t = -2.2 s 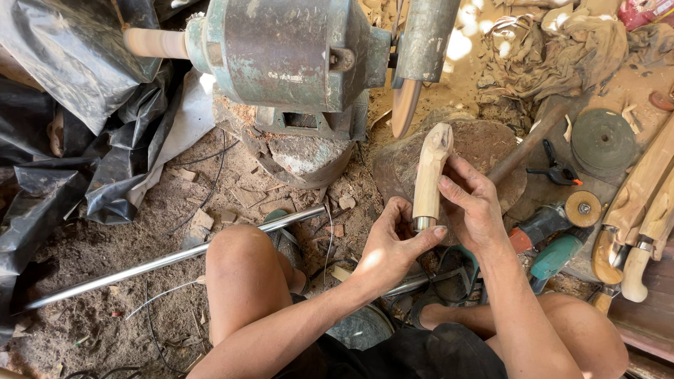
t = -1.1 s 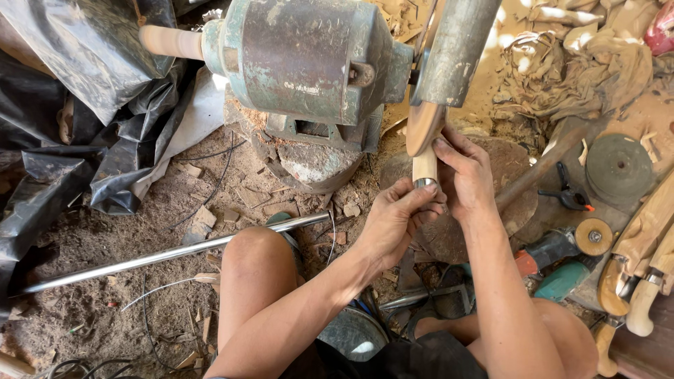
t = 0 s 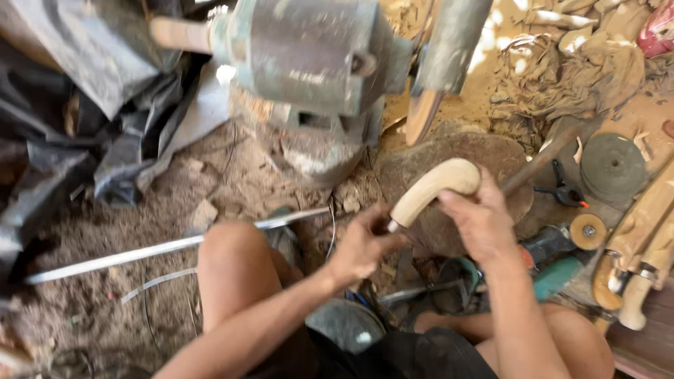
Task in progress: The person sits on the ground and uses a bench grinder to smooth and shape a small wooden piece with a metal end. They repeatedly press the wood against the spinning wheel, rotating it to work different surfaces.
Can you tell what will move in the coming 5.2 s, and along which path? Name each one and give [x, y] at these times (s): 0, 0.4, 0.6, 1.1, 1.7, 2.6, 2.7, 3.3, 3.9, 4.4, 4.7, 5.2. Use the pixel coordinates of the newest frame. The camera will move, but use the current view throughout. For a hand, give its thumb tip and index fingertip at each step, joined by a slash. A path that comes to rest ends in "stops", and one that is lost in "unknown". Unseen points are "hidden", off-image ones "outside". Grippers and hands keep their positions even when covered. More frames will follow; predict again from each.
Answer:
curved wooden handle with metal ferrule: [432, 187] [367, 284] [305, 279] [280, 260] [278, 262] [453, 179] [461, 163] [456, 146] [442, 157] [462, 181] [468, 186] [471, 183]
left hand: [405, 242]/[401, 218] [319, 289]/[357, 277] [289, 279]/[307, 259] [261, 260]/[280, 244] [260, 259]/[272, 255] [446, 225]/[449, 206] [452, 202]/[458, 190] [454, 156]/[458, 159] [445, 171]/[450, 171] [456, 228]/[454, 218] [478, 231]/[458, 222] [484, 230]/[463, 214]
right hand: [444, 192]/[451, 166] [406, 277]/[390, 234] [357, 250]/[346, 219] [329, 291]/[318, 272] [331, 289]/[319, 275] [474, 180]/[471, 161] [479, 163]/[476, 146] [468, 125]/[466, 109] [457, 137]/[458, 120] [476, 192]/[460, 176] [485, 192]/[452, 177] [485, 189]/[450, 172]

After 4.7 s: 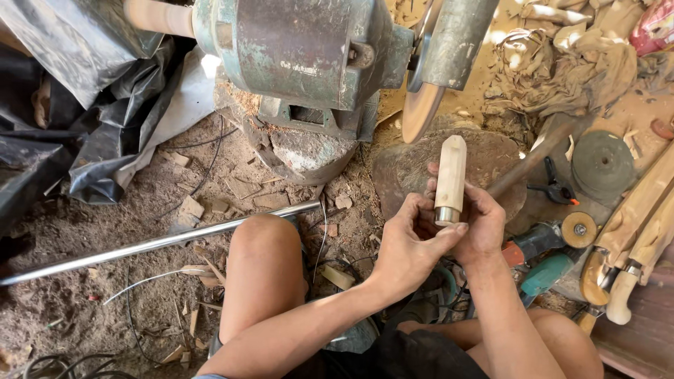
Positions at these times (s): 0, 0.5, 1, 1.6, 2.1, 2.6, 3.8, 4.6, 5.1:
curved wooden handle with metal ferrule: [451, 179] [454, 175] [448, 116] [427, 141] [416, 185] [457, 184] [431, 137] [408, 189] [427, 243]
left hand: [461, 230]/[441, 219] [467, 228]/[445, 211] [435, 165]/[437, 167] [421, 162]/[429, 162] [422, 238]/[417, 232] [470, 242]/[443, 231] [424, 152]/[426, 153] [410, 244]/[403, 242] [403, 274]/[397, 230]
right hand: [469, 184]/[435, 168] [469, 181]/[432, 163] [459, 128]/[449, 113] [440, 122]/[435, 103] [430, 195]/[420, 177] [470, 189]/[433, 169] [443, 113]/[436, 94] [416, 204]/[408, 183] [443, 252]/[413, 228]

